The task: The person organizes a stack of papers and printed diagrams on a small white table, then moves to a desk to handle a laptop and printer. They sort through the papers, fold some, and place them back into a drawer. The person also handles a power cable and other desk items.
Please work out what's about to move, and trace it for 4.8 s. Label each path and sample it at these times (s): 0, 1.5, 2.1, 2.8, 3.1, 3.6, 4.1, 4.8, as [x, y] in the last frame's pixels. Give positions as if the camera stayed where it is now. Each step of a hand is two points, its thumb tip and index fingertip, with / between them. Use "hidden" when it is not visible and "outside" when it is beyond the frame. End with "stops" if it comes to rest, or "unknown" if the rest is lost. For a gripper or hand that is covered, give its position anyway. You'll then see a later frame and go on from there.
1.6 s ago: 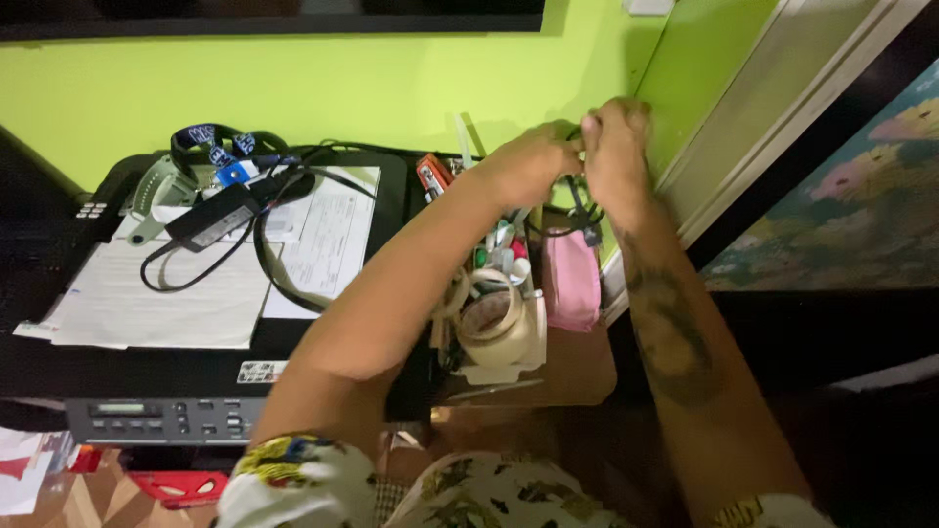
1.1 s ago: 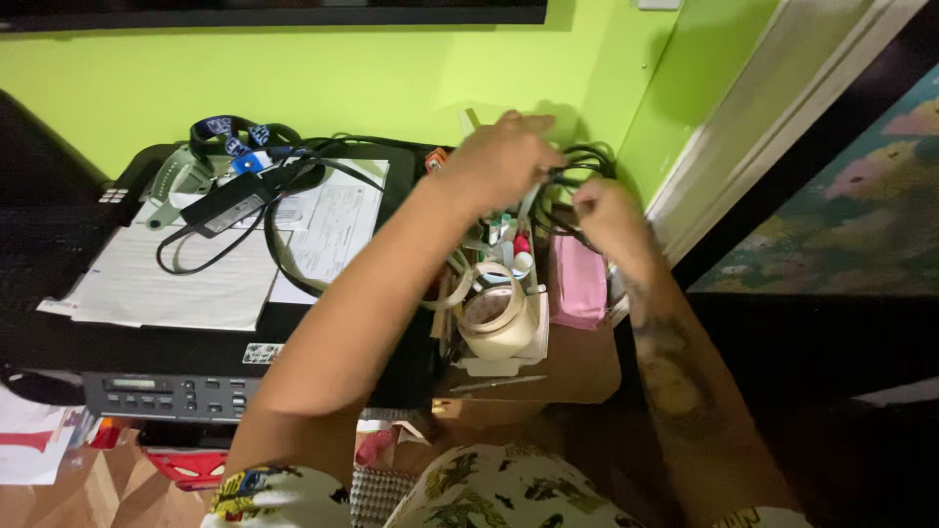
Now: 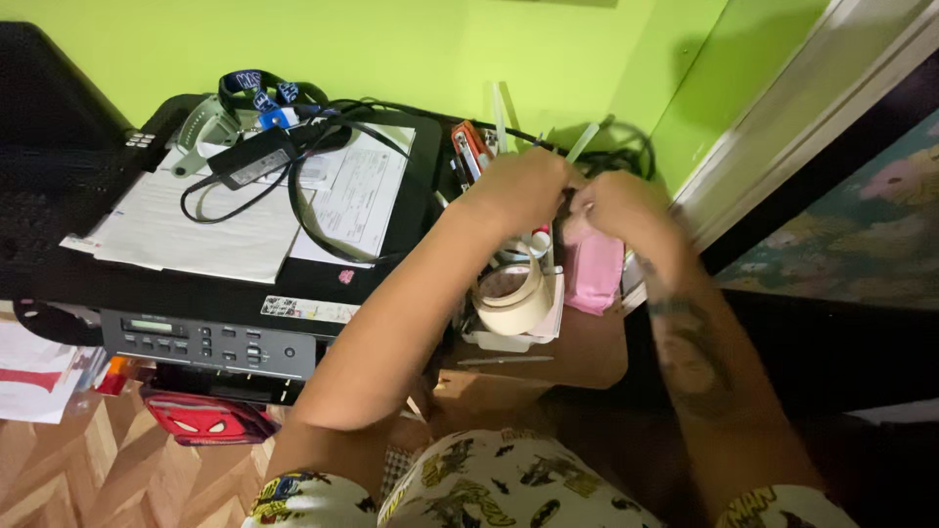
black power cable: [616, 154] [736, 147] [736, 147] [736, 147] [736, 147] [736, 147] [749, 118] [703, 179]
pink acrylic marker pack: [594, 268] [564, 280] [645, 275] [864, 233] [831, 284] [867, 271] [713, 193] [727, 198]
beige patterned roll: hidden [513, 204] [585, 199] [714, 187] [731, 215] [718, 144] [705, 73] hidden
left hand: [554, 199]/[575, 196] [525, 202]/[528, 147] [616, 179]/[602, 155] [736, 221]/[757, 178] [738, 245]/[742, 215] [677, 255]/[672, 235] [758, 21]/[745, 8] [652, 179]/[651, 168]
right hand: [589, 214]/[579, 210] [600, 257]/[604, 232] [614, 304]/[634, 270] [762, 306]/[808, 232] [720, 297]/[766, 242] [761, 292]/[818, 260] [657, 218]/[696, 183] [675, 243]/[713, 210]

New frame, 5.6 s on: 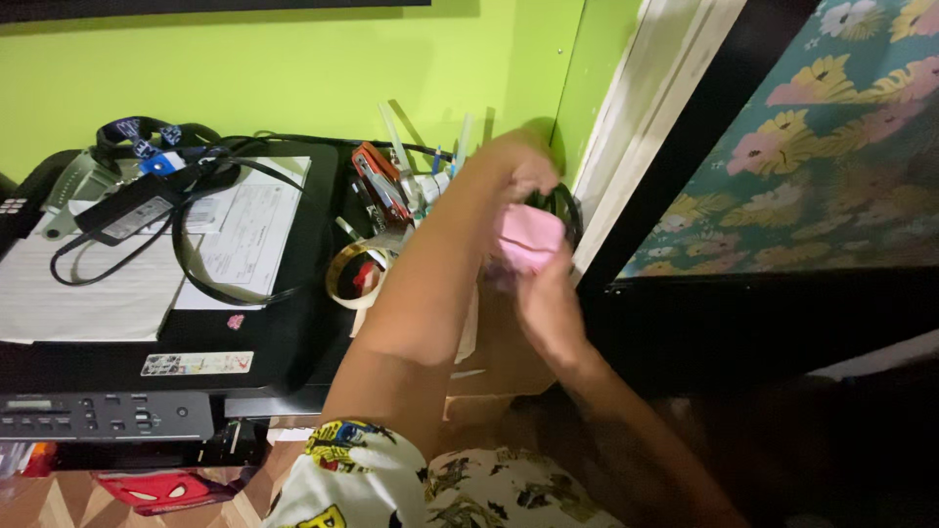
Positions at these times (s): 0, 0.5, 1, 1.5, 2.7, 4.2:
black power cable: [565, 208] [558, 226] [543, 212] stops
pink acrylic marker pack: [525, 242] [491, 229] [494, 168] [578, 247] stops
beige patterned roll: hidden hidden [445, 179] [446, 160] [339, 237] [248, 258]
black-capped marker: hidden hidden hidden hidden [508, 248] [295, 241]
stacked wide masking tape rolls: [435, 316] [435, 316] [435, 316] [435, 316] [435, 316] [461, 324]
narrow tape roll: [358, 274] [358, 274] [358, 274] [358, 274] [358, 274] [276, 322]
left hand: [538, 189]/[547, 176] [537, 159]/[551, 121] [467, 175]/[463, 139] [471, 138]/[451, 106] [253, 264]/[241, 226] [293, 356]/[286, 338]
right hand: [529, 267]/[554, 238] [521, 187]/[525, 186] [494, 217]/[480, 187] [457, 227]/[453, 206] [483, 272]/[484, 244] [391, 382]/[383, 354]

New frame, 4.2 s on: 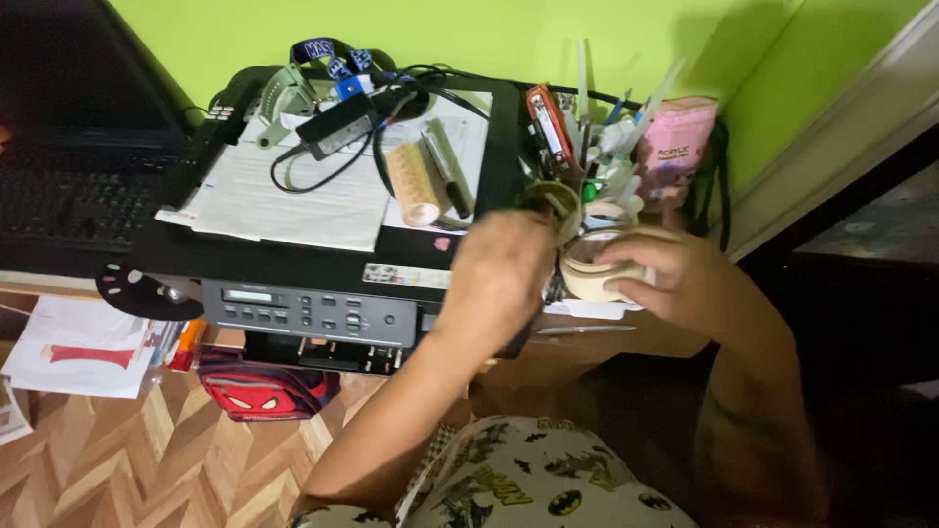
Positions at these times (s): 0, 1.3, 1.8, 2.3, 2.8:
stacked wide masking tape rolls: [602, 267] [898, 255] outside outside [768, 289]
narrow tape roll: [552, 213] [772, 261] [809, 255] [807, 267] [690, 281]
small white paper packet: [590, 305] hidden [651, 286] [617, 240] [618, 240]
left hand: [535, 254]/[537, 235] [768, 313]/[763, 279] [741, 350]/[727, 274] [658, 285]/[669, 255] [666, 293]/[674, 263]
right hand: [614, 289]/[603, 263] [815, 291]/[815, 237] [850, 277]/[864, 217] [883, 285]/[849, 219] [732, 280]/[688, 245]

